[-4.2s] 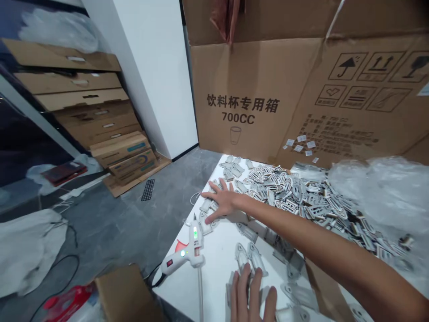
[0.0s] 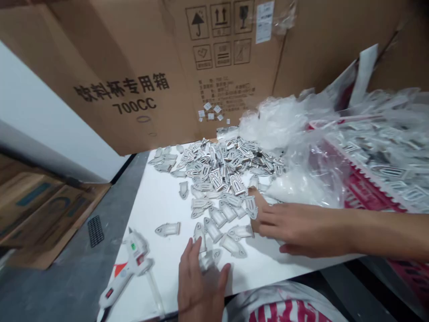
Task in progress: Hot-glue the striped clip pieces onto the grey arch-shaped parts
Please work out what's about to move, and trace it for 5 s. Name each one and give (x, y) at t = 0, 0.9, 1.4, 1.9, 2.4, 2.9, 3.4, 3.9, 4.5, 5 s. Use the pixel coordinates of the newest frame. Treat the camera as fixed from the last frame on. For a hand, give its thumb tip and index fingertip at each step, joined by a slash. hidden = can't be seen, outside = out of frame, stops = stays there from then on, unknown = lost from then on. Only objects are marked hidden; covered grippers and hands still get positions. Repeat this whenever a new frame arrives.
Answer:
first bunch of grey arch parts: (208, 249) (204, 257) (198, 249) (192, 214) (191, 208) (207, 196) (209, 199) (208, 199) (213, 198) (213, 200)
grey arch-shaped part: (168, 230) (168, 230) (168, 230) (165, 233) (182, 237) (200, 216) hidden hidden hidden hidden
grey arch-shaped part: (184, 190) (184, 190) (184, 190) (184, 190) (184, 190) (184, 190) (179, 192) (204, 198) hidden hidden
small handful of grey arch parts: (164, 165) (164, 165) (164, 165) (164, 165) (164, 165) (164, 165) (164, 165) (164, 165) (167, 169) (169, 174)
left hand: (218, 262)/(198, 239) (209, 282)/(192, 262) (208, 279)/(199, 267) (193, 238)/(184, 223) (183, 239)/(181, 227) (208, 207)/(206, 203) (179, 192)/(177, 188) (199, 194)/(199, 194) (171, 170)/(166, 167) (171, 175)/(167, 171)
right hand: (279, 251)/(262, 241) (206, 283)/(198, 259) (194, 266)/(199, 256) (192, 207)/(194, 210) (191, 215)/(189, 210) (204, 179)/(200, 188) (209, 184)/(208, 180) (208, 183)/(208, 180) (210, 185)/(215, 181) (211, 187)/(214, 182)

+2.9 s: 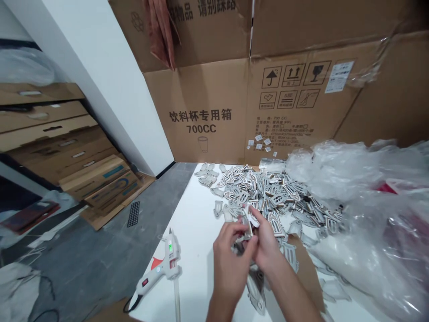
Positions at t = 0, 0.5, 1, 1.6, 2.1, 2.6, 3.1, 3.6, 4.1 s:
first bunch of grey arch parts: (249, 224) (248, 226) (247, 226) (251, 226) (251, 229) (249, 230) (249, 231) (272, 217) (360, 205)
grey arch-shaped part: (218, 208) (216, 206) (240, 221) hidden hidden hidden hidden hidden hidden
small handful of grey arch parts: (208, 180) (208, 180) (208, 180) (211, 181) (211, 186) (210, 186) (208, 184) (263, 214) hidden
left hand: (251, 236)/(249, 231) (219, 207)/(218, 203) (240, 218)/(239, 218) (214, 184)/(210, 179) (213, 188)/(210, 183) (213, 187)/(210, 183) (212, 184)/(208, 180) (268, 222)/(270, 213) (373, 224)/(364, 189)
right hand: (248, 205)/(240, 212) (251, 211)/(248, 206) (252, 210)/(249, 205) (253, 213)/(254, 208) (253, 215)/(254, 210) (252, 216)/(252, 211) (251, 216)/(252, 210) (286, 207)/(267, 204) unknown

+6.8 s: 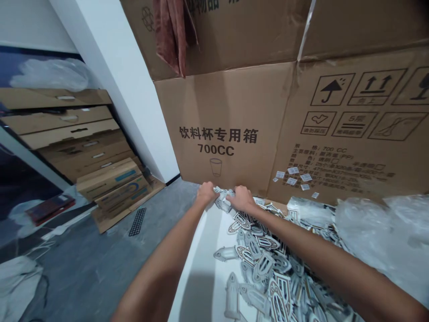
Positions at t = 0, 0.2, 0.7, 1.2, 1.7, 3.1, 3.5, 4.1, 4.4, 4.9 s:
second bunch of grey arch parts: (223, 199) (219, 198) (224, 198) (283, 218) hidden hidden hidden hidden hidden hidden
third bunch of grey arch parts: hidden hidden hidden hidden hidden outside (233, 306) (225, 259) (217, 259) (218, 288)
grey arch-shaped part: hidden hidden hidden hidden hidden (233, 268) (233, 268) (246, 252) (256, 242) (250, 250)
left hand: (218, 193)/(214, 189) (219, 193)/(214, 191) (226, 190)/(223, 186) (236, 197)/(233, 194) unknown
right hand: (226, 199)/(229, 193) (218, 208)/(220, 200) (220, 208)/(223, 200) (265, 214)/(270, 209) outside unknown

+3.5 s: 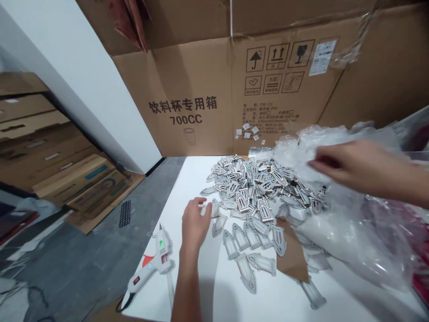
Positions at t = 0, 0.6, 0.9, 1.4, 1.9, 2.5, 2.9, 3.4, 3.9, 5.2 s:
third bunch of grey arch parts: (210, 209) (204, 194) (199, 195) (201, 208) (207, 207) (224, 204) (219, 199) (265, 239) (273, 248) (299, 247)
grey arch-shaped part: (208, 191) (217, 185) (223, 176) (219, 182) (219, 187) (223, 181) (255, 204) hidden hidden hidden
grey arch-shaped part: (219, 225) (219, 225) (219, 225) (219, 225) (219, 225) (219, 225) (219, 225) (226, 227) (226, 227) (237, 215)
left hand: (209, 205)/(209, 202) (205, 198)/(204, 194) (204, 195)/(201, 193) (208, 207)/(204, 212) (212, 210)/(208, 210) (225, 210)/(227, 204) (226, 202)/(226, 199) (239, 221)/(237, 211) (233, 232)/(229, 229) (239, 217)/(242, 210)
right hand: (294, 173)/(310, 177) (220, 188)/(218, 187) (230, 178)/(225, 180) (223, 186)/(230, 189) (222, 197)/(224, 190) (223, 177)/(228, 178) (250, 191)/(256, 192) (278, 221)/(263, 217) (281, 228)/(271, 227) (305, 231)/(291, 221)

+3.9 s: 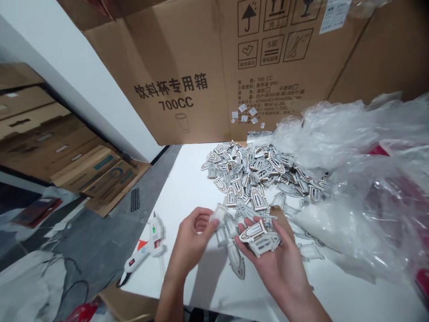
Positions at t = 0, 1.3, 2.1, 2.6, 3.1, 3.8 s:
third bunch of grey arch parts: (260, 238) (288, 237) (281, 249) (290, 258) (277, 269) (352, 293)
grey arch-shaped part: (219, 215) (231, 203) hidden hidden hidden hidden
grey arch part with striped clip: hidden (249, 213) (249, 213) (250, 213) (268, 236) hidden
left hand: (220, 222)/(217, 219) (229, 206)/(232, 200) (246, 211)/(244, 203) (248, 218)/(246, 207) (271, 250)/(260, 237) (276, 235)/(279, 219)
right hand: (270, 219)/(260, 217) (296, 222)/(282, 211) (284, 230)/(273, 223) (289, 237)/(280, 230) (282, 239)/(273, 233) (363, 270)/(334, 249)

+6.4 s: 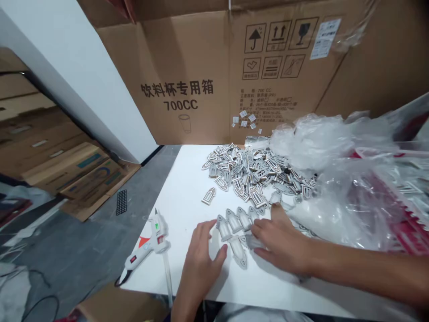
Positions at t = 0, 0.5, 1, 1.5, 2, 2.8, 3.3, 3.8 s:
fourth bunch of grey arch parts: (240, 222) (241, 214) (246, 212) (255, 212) (276, 218) (295, 205) (372, 220) (377, 268)
grey arch-shaped part: (239, 252) (239, 252) (239, 252) (239, 252) (239, 252) (239, 252) (246, 246) hidden
left hand: (219, 244)/(220, 225) (227, 227)/(228, 204) (236, 220)/(235, 203) (246, 223)/(248, 209) (260, 224)/(262, 210) (306, 234)/(301, 185) (235, 254)/(241, 239) (280, 277)/(277, 257)
right hand: (259, 248)/(258, 241) (269, 241)/(265, 232) (269, 221)/(270, 215) (273, 215)/(272, 218) (290, 203)/(281, 218) (278, 199)/(276, 198) (341, 217)/(334, 219) (343, 264)/(331, 258)

